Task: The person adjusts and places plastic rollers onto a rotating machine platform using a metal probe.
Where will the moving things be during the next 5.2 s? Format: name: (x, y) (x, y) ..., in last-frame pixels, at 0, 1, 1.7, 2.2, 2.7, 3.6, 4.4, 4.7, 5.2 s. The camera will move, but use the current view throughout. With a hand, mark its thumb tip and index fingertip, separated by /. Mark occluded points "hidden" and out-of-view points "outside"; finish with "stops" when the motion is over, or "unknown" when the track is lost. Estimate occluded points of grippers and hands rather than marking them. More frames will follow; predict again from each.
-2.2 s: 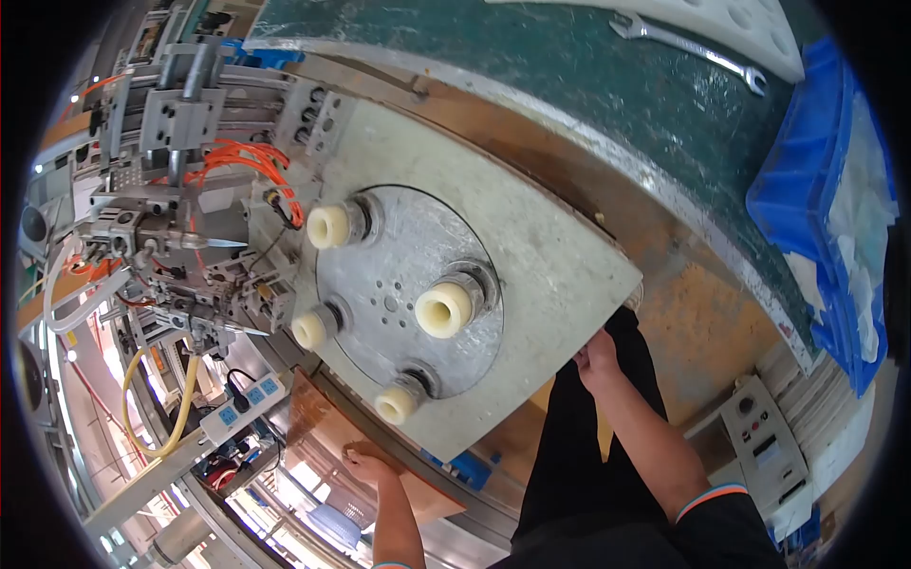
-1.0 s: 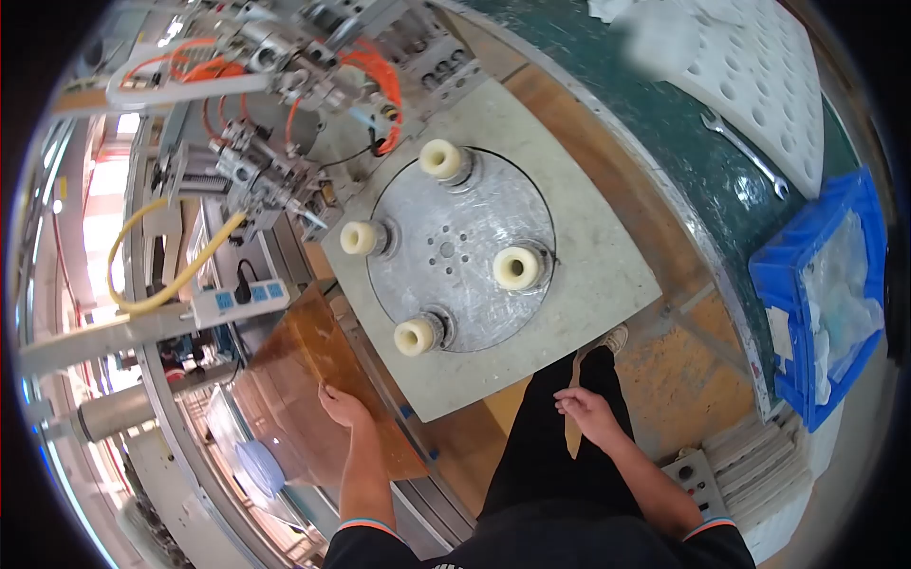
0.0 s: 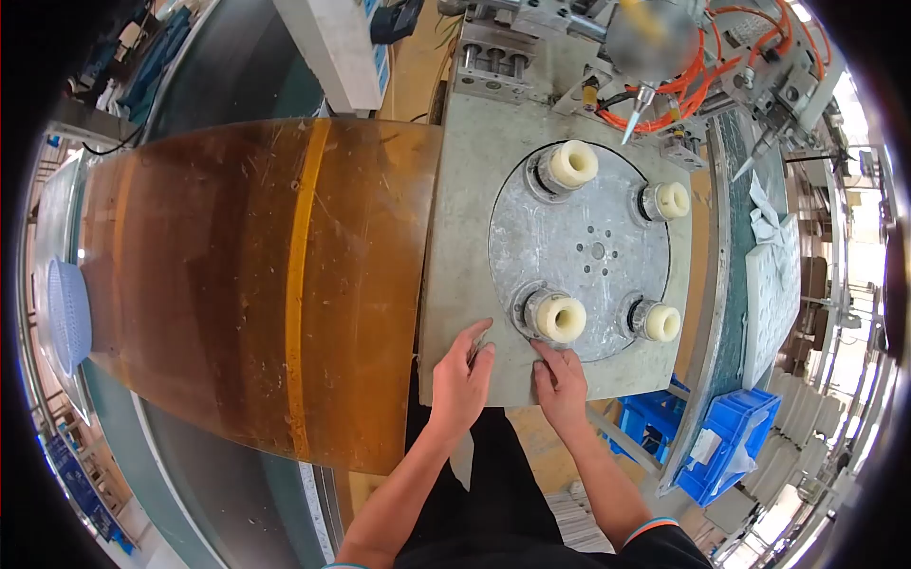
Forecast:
short metal probe: (477, 343) (503, 329) (502, 327) (520, 377) (548, 363) (535, 343) (537, 348) (512, 371) (580, 431)
left hand: (486, 346)/(485, 323) (506, 336)/(507, 310) (506, 334)/(503, 310) (518, 384)/(520, 380) (513, 352)/(506, 325) (504, 330)/(505, 322) (493, 347)/(501, 316) (498, 365)/(511, 340) (536, 432)/(555, 414)
right hand: (541, 367)/(538, 346) (551, 366)/(544, 341) (544, 368)/(539, 342) (533, 390)/(533, 374) (556, 377)/(555, 364) (549, 354)/(551, 354) (544, 359)/(545, 361) (522, 379)/(529, 380) (581, 440)/(574, 435)

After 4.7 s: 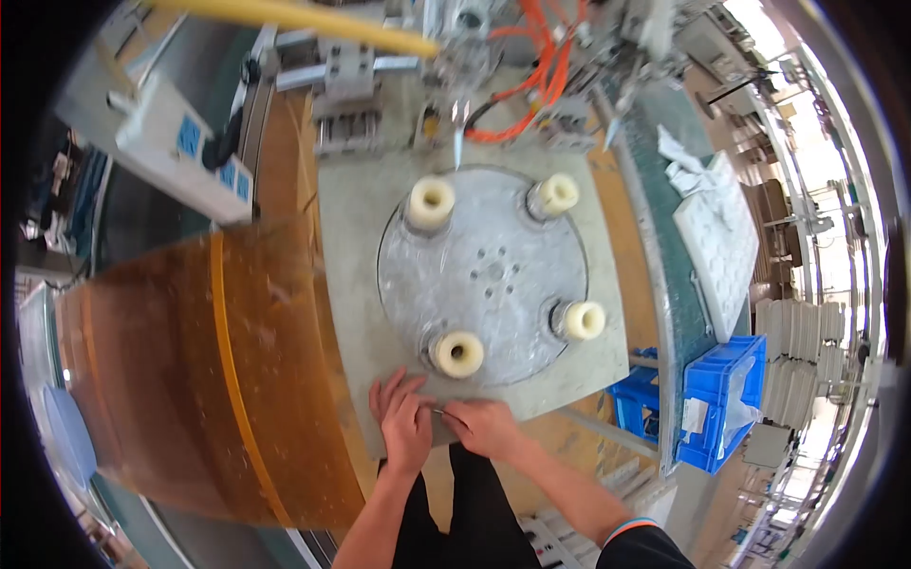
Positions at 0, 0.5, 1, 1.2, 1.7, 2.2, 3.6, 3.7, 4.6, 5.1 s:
short metal probe: (438, 411) (520, 451) (670, 438) (710, 431) (767, 417) (770, 427) hidden hidden hidden hidden
clear plastic bag: (737, 410) (737, 410) (737, 410) (737, 410) (737, 410) (737, 410) (744, 414) (746, 411) (754, 401) (737, 405)
left hand: (424, 408)/(427, 383) (481, 461)/(494, 441) (466, 443)/(466, 427) (559, 434)/(554, 425) (673, 417)/(676, 405) (767, 408)/(764, 404) (759, 434)/(760, 429) (763, 429)/(762, 422) (760, 414)/(756, 405) (744, 394)/(758, 380)
right hand: (450, 416)/(458, 415) (523, 460)/(517, 456) (669, 456)/(666, 444) (754, 433)/(749, 425) (768, 421)/(765, 414) (768, 434)/(765, 430) (738, 428)/(737, 420) (740, 425)/(739, 414) (733, 383)/(733, 368) (708, 403)/(708, 387)

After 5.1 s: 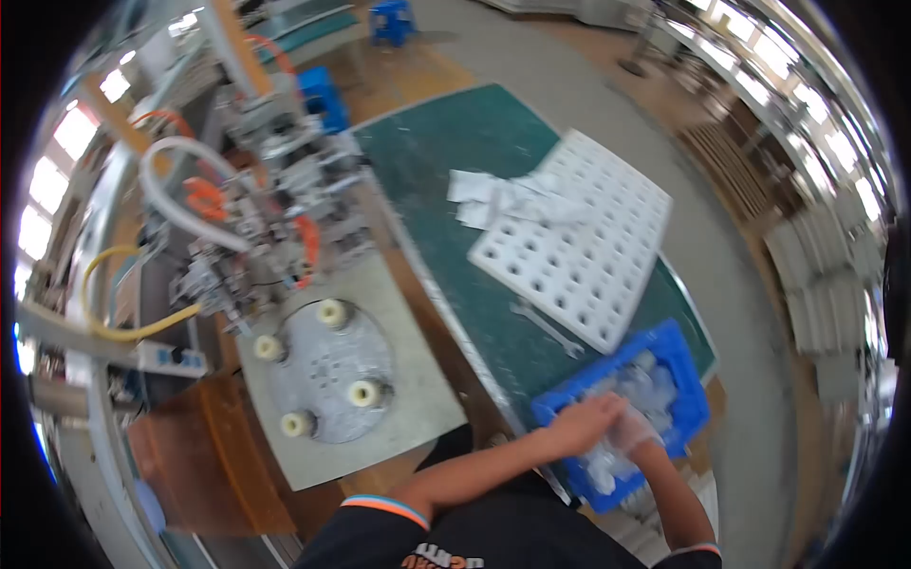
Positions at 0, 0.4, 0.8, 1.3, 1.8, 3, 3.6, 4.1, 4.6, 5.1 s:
clear plastic bag: (626, 430) (622, 431) (621, 454) (606, 437) (618, 440) (614, 436) (621, 434) (641, 447) (643, 477) (663, 480)
small blue nozzle tip: hidden (647, 440) (619, 408) (580, 365) (571, 409) hidden hidden hidden hidden hidden
left hand: (597, 426)/(622, 403) (591, 422)/(601, 414) (581, 442)/(597, 432) (575, 375)/(581, 344) (563, 417)/(562, 422) (542, 387)/(543, 376) (568, 443)/(598, 410) (613, 453)/(631, 436) (623, 458)/(628, 450) (635, 456)/(634, 455)
right hand: (606, 428)/(602, 411) (649, 445)/(651, 435) (579, 335)/(584, 336) (589, 371)/(593, 370) (616, 490)/(615, 486) (577, 352)/(582, 354) (658, 416)/(655, 405) (639, 464)/(645, 453) (651, 463)/(656, 453) (677, 453)/(682, 449)

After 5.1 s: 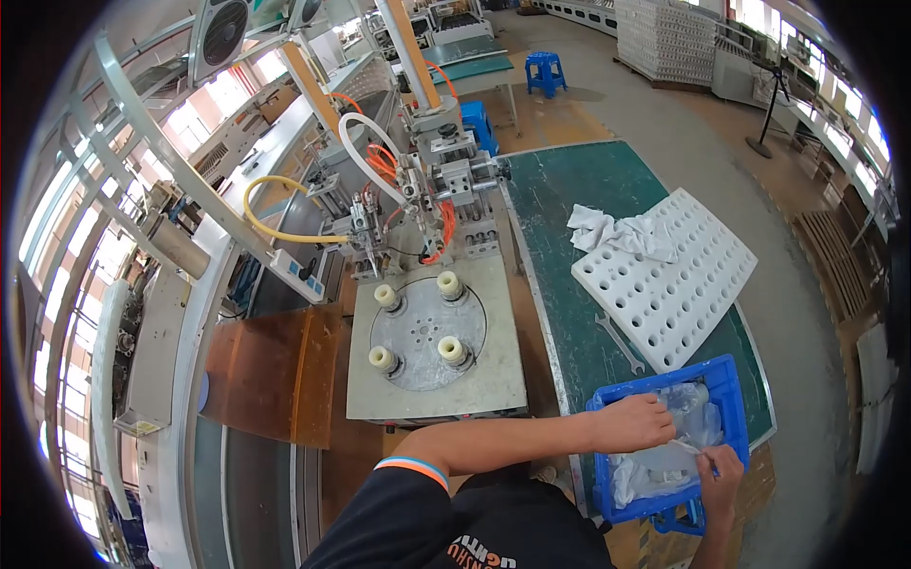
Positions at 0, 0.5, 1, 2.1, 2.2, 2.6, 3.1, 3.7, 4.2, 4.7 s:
clear plastic bag: (672, 455) (663, 460) (659, 459) (687, 459) (682, 465) (676, 462) (695, 453) (696, 434) stops
blue plastic bin: (669, 438) (669, 438) (669, 438) (669, 438) (669, 438) (669, 438) (669, 438) (666, 440) (673, 442) (700, 442)
left hand: (654, 437)/(653, 434) (661, 447)/(661, 441) (671, 442)/(667, 437) (682, 446)/(689, 439) (681, 448)/(686, 443) (684, 444)/(681, 439) (693, 421)/(691, 419) (608, 425)/(603, 394) (622, 447)/(614, 434) (578, 468)/(587, 464)
right hand: (697, 461)/(703, 455) (684, 454)/(690, 451) (688, 448)/(693, 449) (704, 457)/(711, 457) (704, 458)/(709, 458) (710, 460)/(714, 459) (745, 439)/(748, 437) (715, 464)/(726, 449) (734, 468)/(750, 460) (760, 460)/(765, 457)

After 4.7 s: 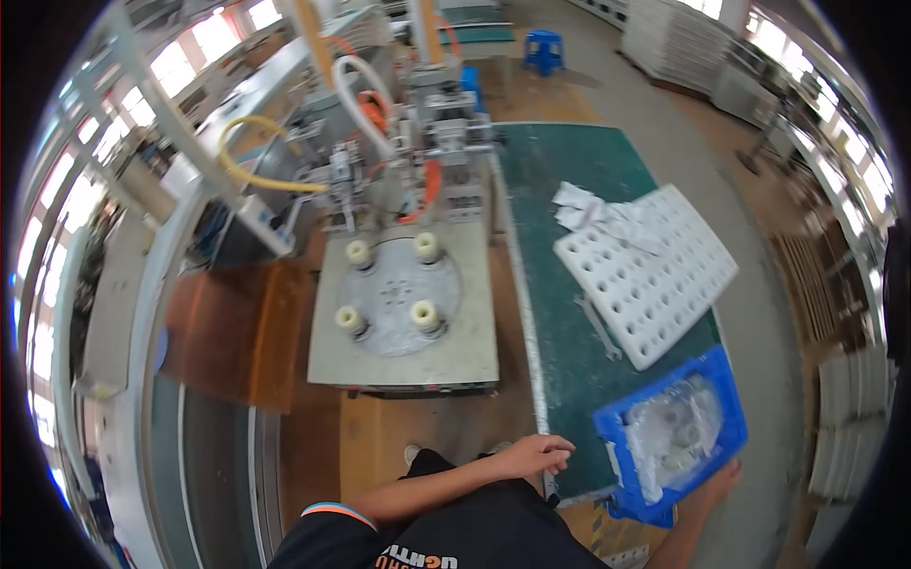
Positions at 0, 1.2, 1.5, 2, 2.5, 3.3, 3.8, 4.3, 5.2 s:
left hand: (563, 453)/(569, 448) (81, 478)/(63, 442) unknown
right hand: (732, 458)/(735, 456) (414, 493)/(412, 483) (403, 467)/(400, 458) (417, 404)/(418, 378) (396, 459)/(377, 452) (454, 392)/(458, 384) (440, 371)/(455, 361) (399, 375)/(402, 367) (445, 368)/(444, 363)

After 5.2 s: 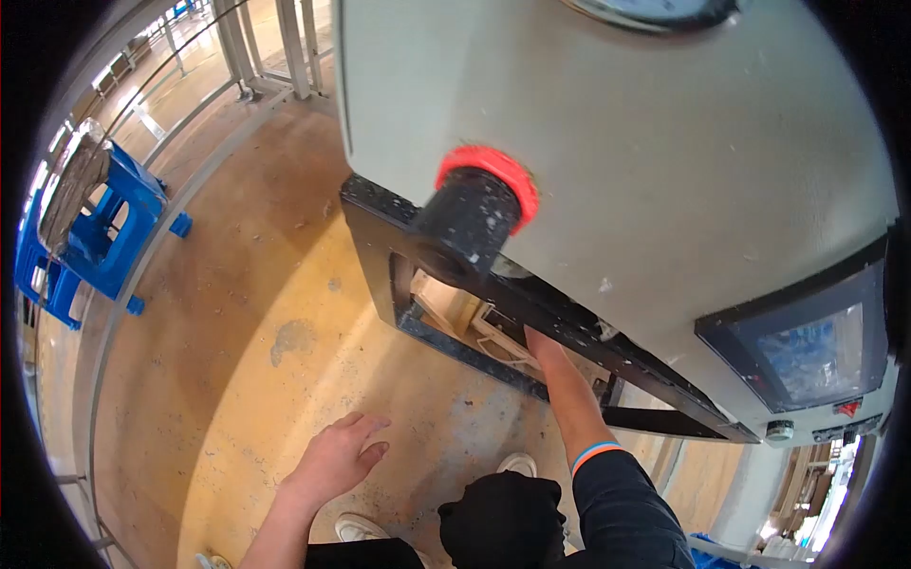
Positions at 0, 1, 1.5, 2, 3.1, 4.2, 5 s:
left hand: (385, 450)/(385, 427) (408, 540)/(404, 535) unknown
right hand: (531, 331)/(530, 320) (569, 384)/(570, 381) unknown

